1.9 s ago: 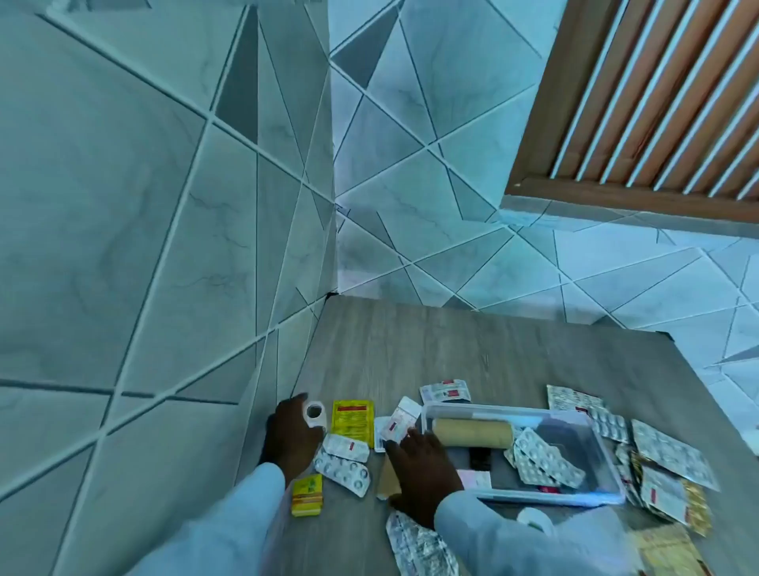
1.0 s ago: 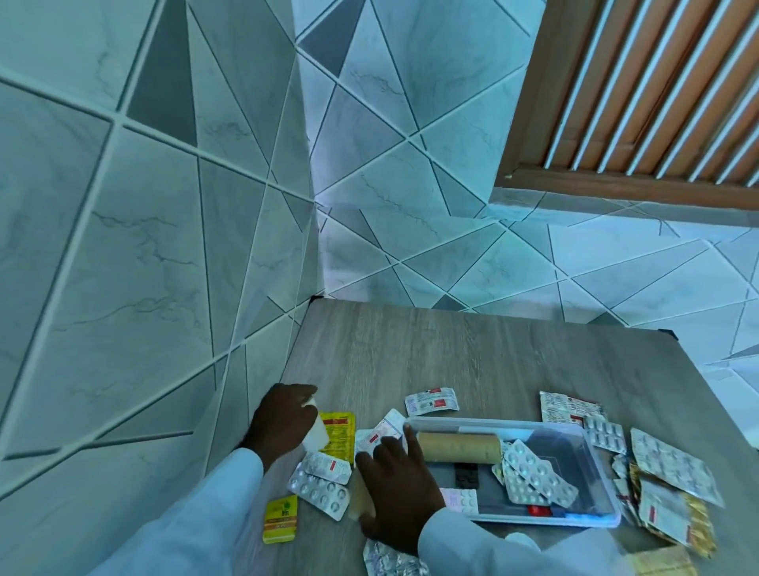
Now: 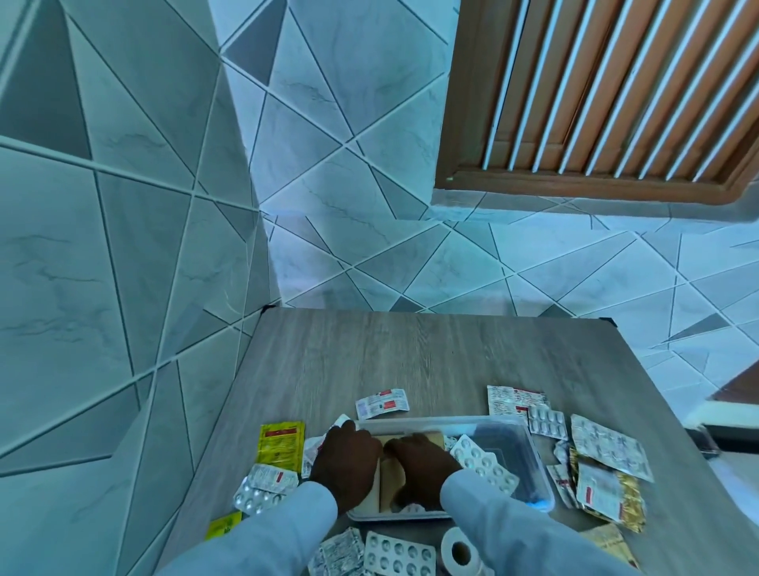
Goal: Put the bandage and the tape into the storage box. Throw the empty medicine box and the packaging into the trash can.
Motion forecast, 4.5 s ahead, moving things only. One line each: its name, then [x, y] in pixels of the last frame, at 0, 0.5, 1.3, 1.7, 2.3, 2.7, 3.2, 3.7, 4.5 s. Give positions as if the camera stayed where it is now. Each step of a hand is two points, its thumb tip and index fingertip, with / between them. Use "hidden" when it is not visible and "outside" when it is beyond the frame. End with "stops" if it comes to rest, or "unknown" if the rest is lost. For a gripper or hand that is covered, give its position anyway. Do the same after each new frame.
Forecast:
tape roll with red and blue label: [460, 552] [460, 552] [457, 552] [435, 461] [422, 486] [421, 486] [432, 483] stops
silver blister pack with red-striped back: [255, 499] [255, 499] [255, 499] [255, 499] [255, 499] [255, 499] [255, 499] [255, 499] [234, 495]
left hand: [363, 450]/[366, 448] [370, 450]/[380, 440] [385, 453]/[392, 455] [387, 445]/[399, 439] [341, 435]/[351, 430] [327, 435]/[336, 430] [258, 457]/[265, 442] [233, 535]/[232, 476] [218, 540]/[217, 505]
right hand: [398, 493]/[392, 451] [414, 481]/[411, 463] [438, 566]/[454, 535] [419, 458]/[430, 438] [414, 463]/[429, 452] [407, 465]/[429, 456] [369, 428]/[382, 409] [282, 500]/[290, 464] [273, 495]/[271, 477]

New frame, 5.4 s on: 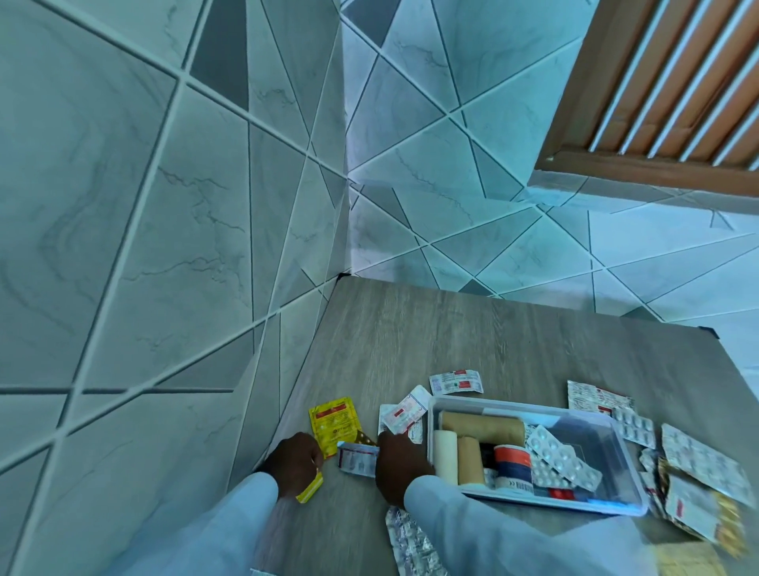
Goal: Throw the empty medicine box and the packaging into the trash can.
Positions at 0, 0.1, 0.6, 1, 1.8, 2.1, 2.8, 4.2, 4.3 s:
small yellow medicine box: [310, 486] [312, 485] [388, 435] outside outside [681, 566] outside [754, 519] [746, 517]
clear plastic packaging: [607, 543] [607, 543] [607, 543] outside [680, 571] [698, 575] outside outside outside
silver blister pack with red-striped back: [358, 460] [354, 465] [356, 478] stops
small gold blister pack with white back: [364, 438] [373, 456] stops
left hand: [305, 460]/[321, 464] [309, 459]/[324, 460] [379, 417]/[394, 419] [558, 561]/[580, 545] [665, 558]/[659, 544] [676, 550]/[670, 530] outside outside/[758, 493] outside/[755, 491]
right hand: [386, 455]/[385, 445] [388, 456]/[386, 444] [419, 440]/[419, 425] [611, 543]/[611, 539] [652, 564]/[635, 532] [649, 553]/[641, 516] outside outside outside

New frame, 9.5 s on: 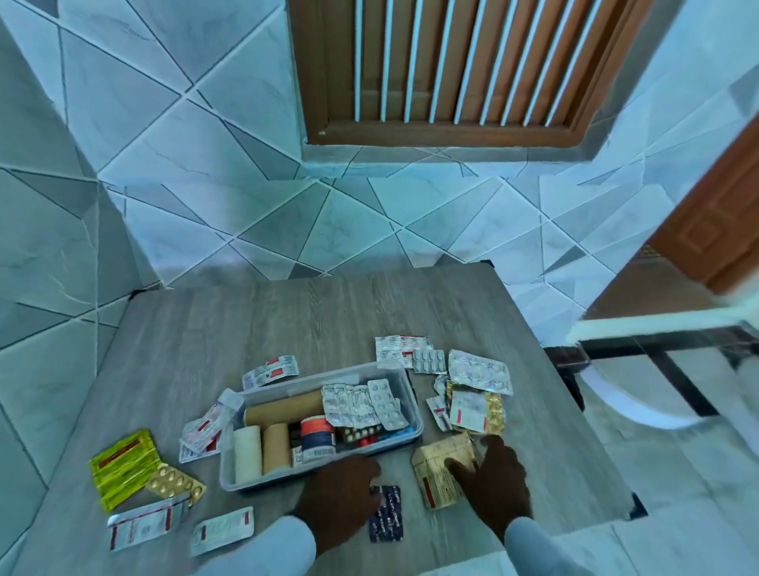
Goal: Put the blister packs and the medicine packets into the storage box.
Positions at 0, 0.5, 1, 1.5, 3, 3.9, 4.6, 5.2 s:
dark blue blister pack: [385, 513] [393, 518] [348, 397] hidden hidden hidden hidden hidden
large gold blister pack: [445, 469] [452, 472] [414, 370] [369, 396] [366, 403] [366, 403] hidden hidden
large silver blister pack: [479, 372] [479, 372] [479, 372] [479, 372] [469, 369] [486, 377] [355, 375] [356, 399]
bunch of gold and white medicine strips: [474, 411] [474, 411] [474, 411] [474, 411] [488, 408] [495, 406] [371, 415] [378, 409]
left hand: [381, 490]/[381, 462] [378, 499]/[389, 484] [321, 399]/[331, 395] [319, 398]/[328, 399] [472, 410]/[450, 361] [473, 391]/[464, 372] [341, 397]/[342, 387] [317, 396]/[324, 396]
right hand: [447, 462]/[480, 443] [444, 486]/[462, 481] [420, 385]/[419, 379] [365, 429]/[361, 410] [481, 409]/[479, 346] [488, 397]/[487, 376] [371, 383]/[371, 352] [361, 403]/[365, 366]

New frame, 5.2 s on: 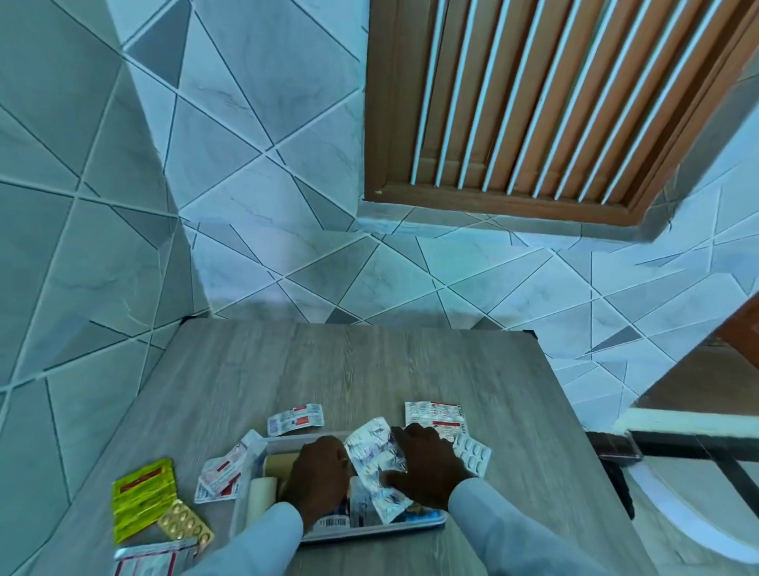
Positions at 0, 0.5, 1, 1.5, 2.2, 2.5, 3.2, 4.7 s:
large silver blister pack: [378, 467] [365, 461] [373, 469] [382, 469] [377, 492] [383, 472] [387, 493] [373, 490]
bunch of gold and white medicine strips: [398, 487] [402, 482] [405, 476] [398, 465] [389, 451] stops
left hand: [340, 457]/[346, 458] [358, 434]/[353, 401] [362, 447]/[367, 424] [359, 488]/[368, 442] [348, 486]/[343, 465] [344, 465]/[343, 451] [361, 475]/[361, 457] [426, 414]/[425, 392]
right hand: [384, 473]/[393, 431] [416, 472]/[393, 428] [425, 458]/[410, 429] [406, 467]/[401, 448] [406, 467]/[400, 442] [426, 450]/[414, 438] [395, 479]/[413, 470] [463, 465]/[472, 424]

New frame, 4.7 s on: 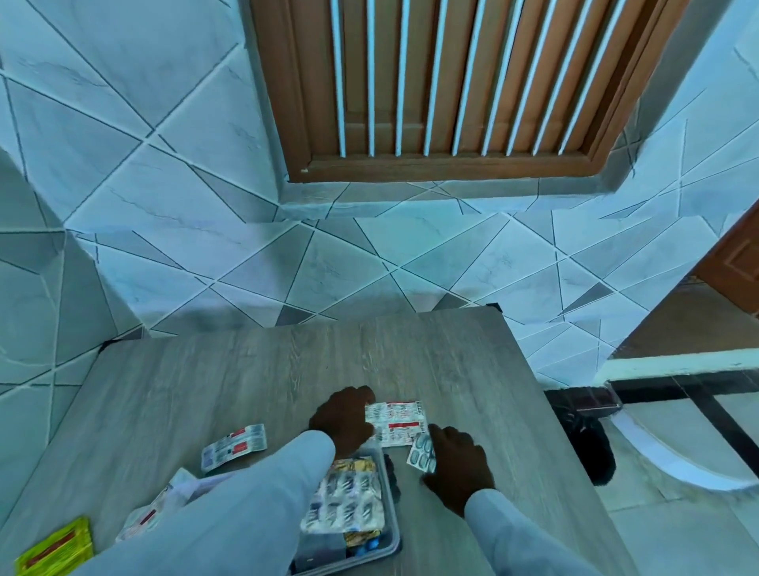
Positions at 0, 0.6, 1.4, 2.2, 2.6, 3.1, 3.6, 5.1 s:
small silver capsule blister pack: [422, 453] [429, 433] [384, 435] [350, 531] stops
wide white medicine strip with red print: [396, 423] [399, 422] [364, 407] [330, 494] stops
small silver strip with red label: [234, 447] [234, 447] [234, 447] [234, 447] [262, 433] [248, 440] [251, 419] [211, 530]
small black medicine packet: [391, 477] [391, 477] [391, 477] [396, 474] [398, 472] [331, 486] [320, 492] [317, 505]
left hand: [374, 425]/[373, 398] [374, 422]/[375, 401] [341, 393]/[344, 384] [295, 448]/[313, 437] [259, 422]/[266, 410] [231, 455]/[235, 423] [237, 442]/[231, 414] outside/[19, 562]
right hand: [420, 473]/[430, 424] [438, 431]/[435, 432] [401, 431]/[405, 402] [405, 478]/[400, 446] [378, 495]/[381, 458] [309, 527]/[346, 465] [322, 465]/[340, 445] outside

